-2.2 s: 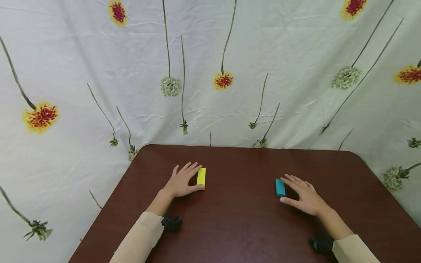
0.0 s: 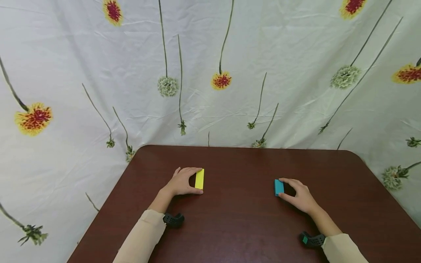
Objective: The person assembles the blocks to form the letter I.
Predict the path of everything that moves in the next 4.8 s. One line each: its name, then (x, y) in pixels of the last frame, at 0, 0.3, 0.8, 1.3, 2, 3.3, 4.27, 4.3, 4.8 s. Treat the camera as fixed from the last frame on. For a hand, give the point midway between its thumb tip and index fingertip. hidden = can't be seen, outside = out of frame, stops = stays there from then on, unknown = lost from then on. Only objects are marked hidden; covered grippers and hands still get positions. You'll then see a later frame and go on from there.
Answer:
yellow rectangular block: (199, 179) (200, 179) (203, 176) (208, 175) (216, 176) (231, 182) (239, 186) stops
left hand: (195, 179) (195, 179) (198, 176) (204, 176) (211, 177) (226, 182) (234, 186) stops

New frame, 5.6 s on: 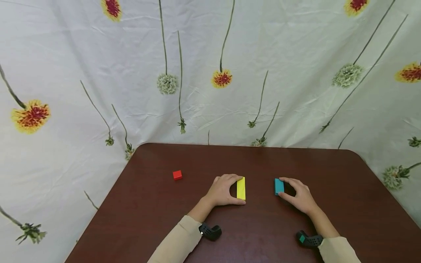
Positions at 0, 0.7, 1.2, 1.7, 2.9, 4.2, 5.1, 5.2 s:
blue rectangular block: (279, 186) (279, 186) (279, 186) (279, 187) (278, 188) (261, 195) (249, 207) (247, 208)
right hand: (271, 185) (271, 185) (271, 186) (271, 186) (269, 186) (252, 194) (240, 205) (239, 207)

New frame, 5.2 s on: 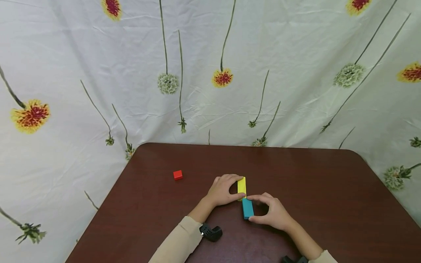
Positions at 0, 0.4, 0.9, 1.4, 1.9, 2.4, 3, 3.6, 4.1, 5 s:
blue rectangular block: (248, 208) (244, 213) (243, 215) (243, 215) (243, 212) stops
right hand: (239, 208) (235, 211) (234, 214) (234, 215) (233, 212) (233, 210) (233, 210) (234, 208) (235, 198) unknown

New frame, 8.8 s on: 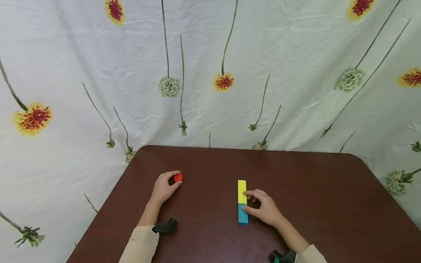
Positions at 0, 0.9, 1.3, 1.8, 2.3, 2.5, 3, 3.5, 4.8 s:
small red cube: (178, 178) (178, 178) (178, 177) (178, 177) (181, 176) (184, 174) (193, 169) (204, 168) (233, 169)
left hand: (173, 176) (173, 176) (173, 176) (173, 176) (176, 175) (179, 173) (188, 169) (199, 167) (228, 168)

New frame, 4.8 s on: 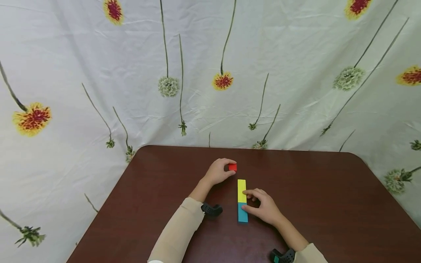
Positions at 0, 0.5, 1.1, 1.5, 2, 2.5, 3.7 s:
small red cube: (233, 168) (241, 170) (242, 172) stops
left hand: (227, 167) (235, 169) (237, 171) (235, 171) (235, 172) (236, 171) (231, 170)

